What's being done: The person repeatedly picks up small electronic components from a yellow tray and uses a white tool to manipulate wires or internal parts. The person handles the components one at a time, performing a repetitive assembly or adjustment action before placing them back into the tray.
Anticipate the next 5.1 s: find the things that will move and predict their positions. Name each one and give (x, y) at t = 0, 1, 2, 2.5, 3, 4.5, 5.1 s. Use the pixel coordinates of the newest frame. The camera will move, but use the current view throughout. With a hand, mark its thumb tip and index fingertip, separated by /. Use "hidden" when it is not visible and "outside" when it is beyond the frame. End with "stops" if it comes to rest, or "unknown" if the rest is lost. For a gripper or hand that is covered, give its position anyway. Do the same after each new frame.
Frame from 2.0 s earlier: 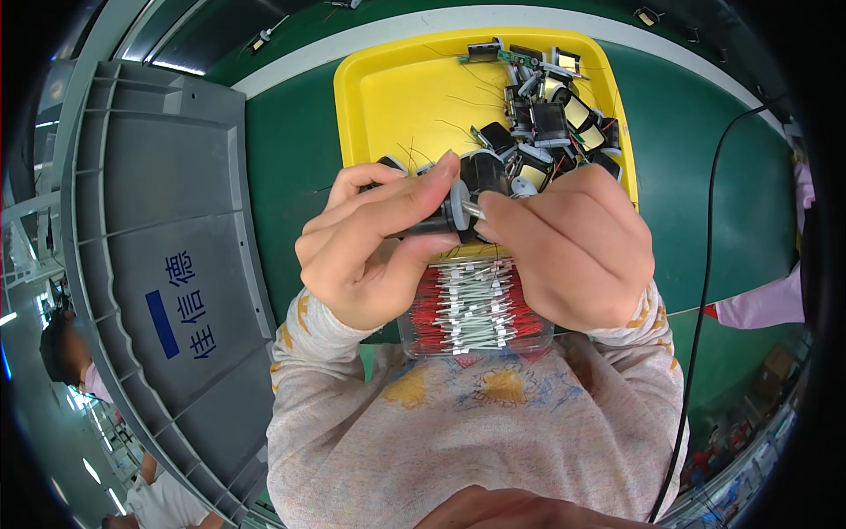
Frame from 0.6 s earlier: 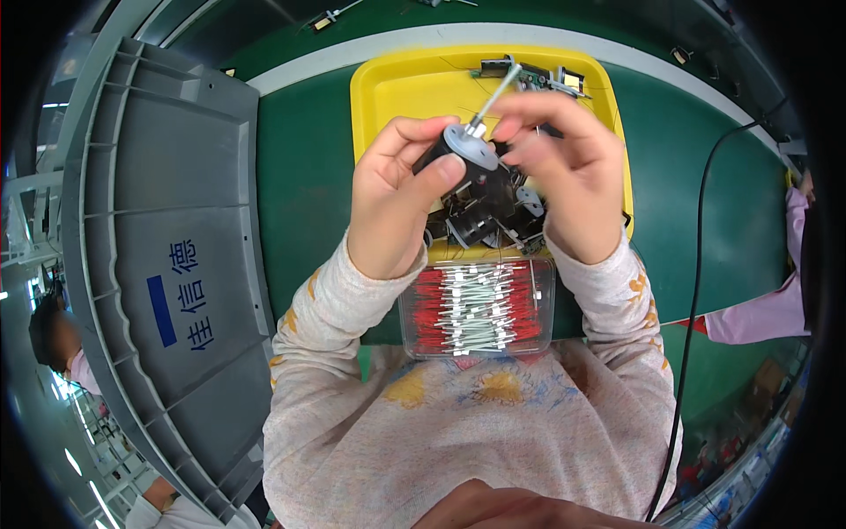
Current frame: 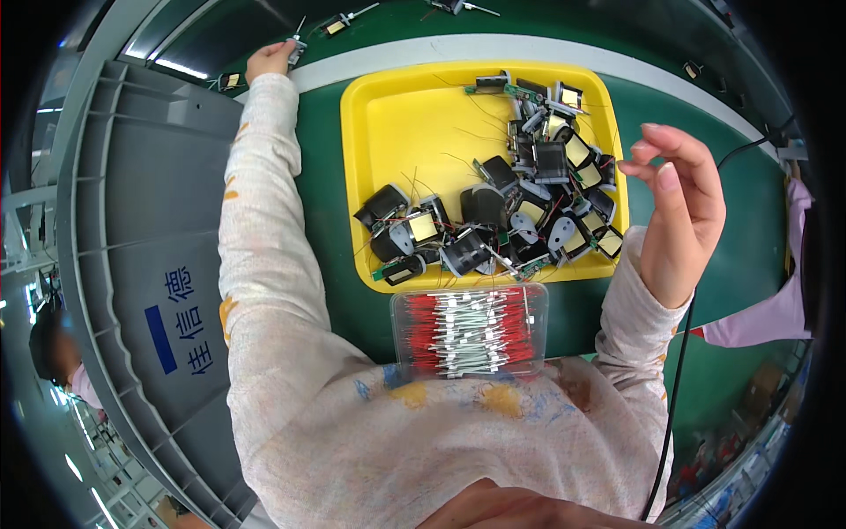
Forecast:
black battery module with gray cap: (490, 83) (460, 112) (447, 219) (436, 251) (464, 265) (457, 249) (448, 244)
white-sleeved metal stem with red wires: hidden hidden (504, 291) (577, 151) (539, 204) (577, 305) (556, 305)
left hand: (291, 43)/(284, 46) (466, 103)/(474, 69) (447, 234)/(447, 176) (441, 279)/(456, 201) (474, 322)/(493, 246) (476, 277)/(420, 216) (468, 255)/(410, 215)
right hand: (660, 168)/(651, 130) (548, 285)/(547, 267) (504, 312)/(490, 281) (601, 161)/(623, 69) (535, 223)/(528, 174) (517, 311)/(581, 284) (516, 303)/(563, 290)

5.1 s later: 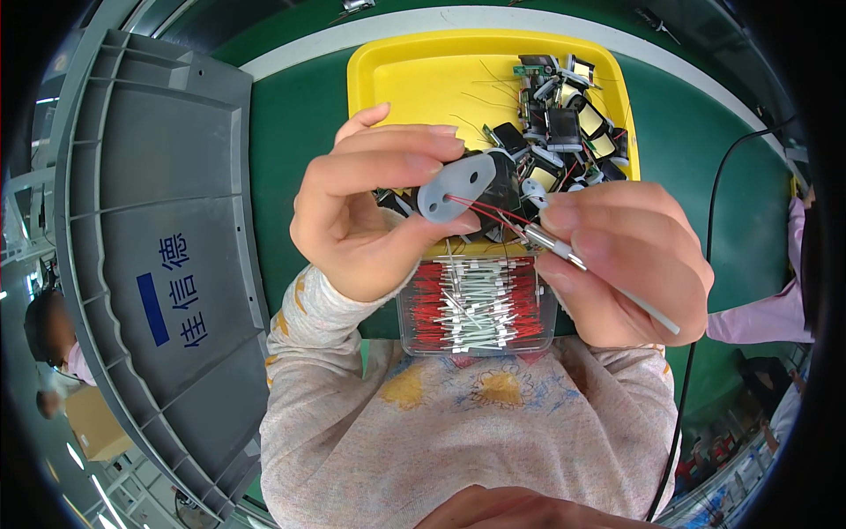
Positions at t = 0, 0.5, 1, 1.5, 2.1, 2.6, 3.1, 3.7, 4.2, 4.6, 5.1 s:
black battery module with gray cap: (453, 188) (449, 180) (457, 190) (465, 200) (446, 200) (449, 228) (438, 157) (450, 156) (462, 135) (470, 147) (469, 153)
white-sleeved metal stem with red wires: (575, 258) (553, 262) (552, 264) (523, 227) (492, 195) (484, 229) (506, 152) (522, 131) (469, 75) (498, 91) (506, 93)
right hand: (529, 259)/(584, 236) (520, 262)/(582, 242) (527, 264)/(576, 244) (517, 229)/(537, 201) (520, 207)/(524, 185) (510, 236)/(502, 210) (502, 165)/(500, 146) (495, 144)/(499, 132) (539, 86)/(505, 85) (481, 131)/(491, 116) (480, 131)/(489, 123)

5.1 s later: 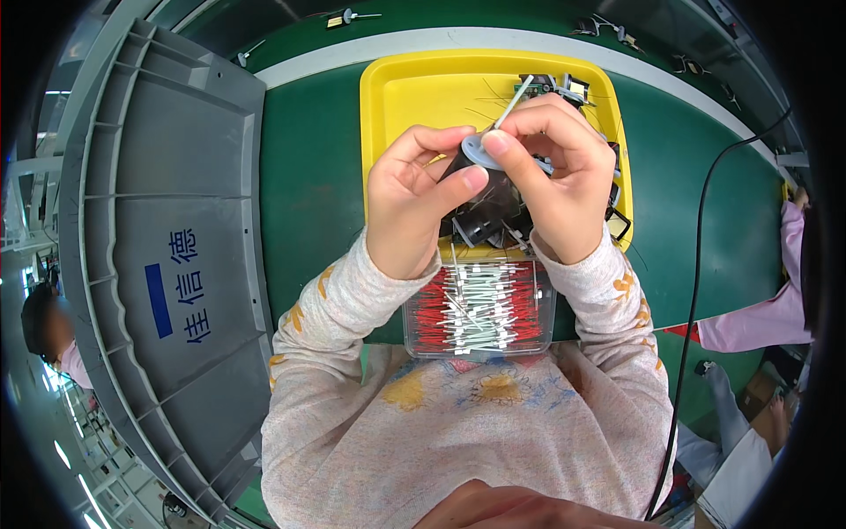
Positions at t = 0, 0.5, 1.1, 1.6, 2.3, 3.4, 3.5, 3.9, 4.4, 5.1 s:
black battery module with gray cap: (476, 159) (466, 129) (457, 5) hidden hidden hidden hidden hidden hidden hidden
white-sleeved metal stem with red wires: (510, 106) (481, 80) hidden hidden hidden hidden hidden hidden hidden hidden
black battery module with gray cap: (537, 82) (537, 82) (537, 82) (534, 86) (495, 194) (475, 196) (477, 195) (477, 209) (484, 175) (475, 157)
white-sleeved metal stem with red wires: hidden hidden hidden hidden hidden (536, 142) (533, 144) (593, 119) (571, 158) (591, 160)
left hand: (479, 179)/(462, 136) (458, 128)/(449, 95) (440, 16)/outside (509, 89)/(531, 72) (451, 156)/(454, 97) (473, 226)/(494, 206) (476, 226)/(496, 205) (475, 223)/(495, 198) (479, 186)/(448, 144) (486, 219)/(468, 139)
right hand: (487, 139)/(494, 132) (518, 129)/(515, 101) (669, 165)/(680, 129) (658, 234)/(667, 204) (533, 295)/(543, 279) (556, 144)/(538, 133) (551, 147)/(534, 137) (578, 135)/(574, 108) (589, 165)/(557, 147) (593, 178)/(584, 141)

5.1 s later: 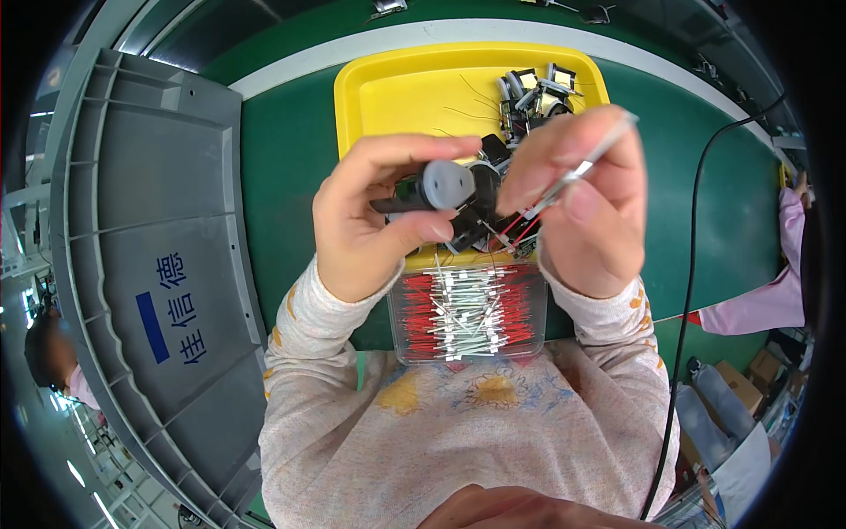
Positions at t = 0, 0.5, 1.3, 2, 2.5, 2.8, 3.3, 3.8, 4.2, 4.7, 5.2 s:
black battery module with gray cap: (434, 188) (460, 221) (457, 206) (460, 199) (454, 205) (454, 207) (459, 212) (464, 216) (447, 232) (441, 260) (409, 211)
white-sleeved metal stem with red wires: (575, 173) (585, 293) (547, 284) (522, 263) (516, 276) (518, 275) (507, 262) (481, 223) (472, 227) (470, 257) (470, 201)
left hand: (460, 240)/(438, 151) (459, 288)/(452, 184) (464, 244)/(438, 171) (452, 237)/(431, 168) (446, 246)/(426, 172) (445, 248)/(425, 175) (451, 260)/(425, 175) (468, 254)/(433, 170) (464, 264)/(442, 190) (458, 300)/(438, 220) (446, 242)/(426, 166)
right hand: (576, 195)/(567, 150) (530, 288)/(613, 279) (512, 271)/(581, 276) (508, 262)/(561, 266) (501, 284)/(561, 285) (501, 281)/(559, 278) (513, 275)/(552, 268) (496, 230)/(510, 202) (508, 240)/(496, 210) (511, 274)/(486, 243) (488, 207)/(482, 188)

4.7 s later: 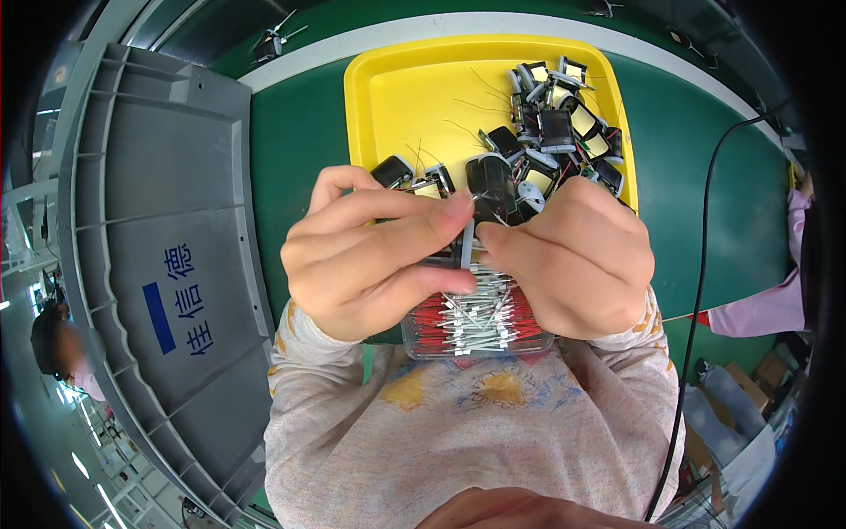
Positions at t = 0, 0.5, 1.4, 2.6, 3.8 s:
black battery module with gray cap: (451, 246) (428, 190) (448, 210) (448, 140) hidden
white-sleeved metal stem with red wires: (480, 246) (481, 189) (492, 208) (469, 81) hidden
left hand: (468, 290)/(449, 208) (457, 231)/(437, 154) (463, 242)/(464, 176) (445, 157)/(429, 110) (525, 99)/(545, 94)
right hand: (521, 264)/(497, 231) (499, 196)/(493, 176) (503, 218)/(510, 200) (460, 123)/(463, 102) (677, 207)/(684, 170)

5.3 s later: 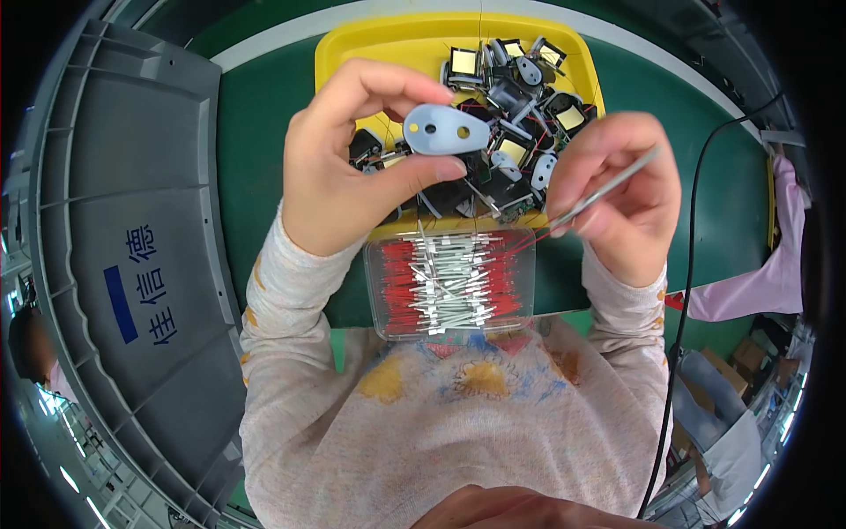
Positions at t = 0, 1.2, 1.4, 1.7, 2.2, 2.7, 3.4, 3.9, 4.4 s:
black battery module with gray cap: (446, 131) (449, 203) (460, 217) (475, 223) (442, 145) (432, 149) (432, 150) (420, 144) (418, 147)
white-sleeved metal stem with red wires: (588, 201) (629, 120) (638, 114) (636, 111) (651, 168) (536, 229) (534, 196) (504, 187) (507, 183)
left hand: (451, 169)/(437, 94) (458, 250)/(440, 167) (467, 257)/(450, 180) (477, 258)/(469, 193) (455, 195)/(436, 104) (439, 179)/(412, 115) (444, 171)/(422, 116) (417, 166)/(414, 110) (423, 169)/(415, 109)
right hand: (582, 224)/(584, 148) (599, 115)/(651, 98) (615, 109)/(664, 97) (613, 107)/(664, 95) (613, 174)/(666, 150) (527, 240)/(573, 245) (528, 199)/(580, 189) (532, 203)/(557, 186) (525, 197)/(550, 170)

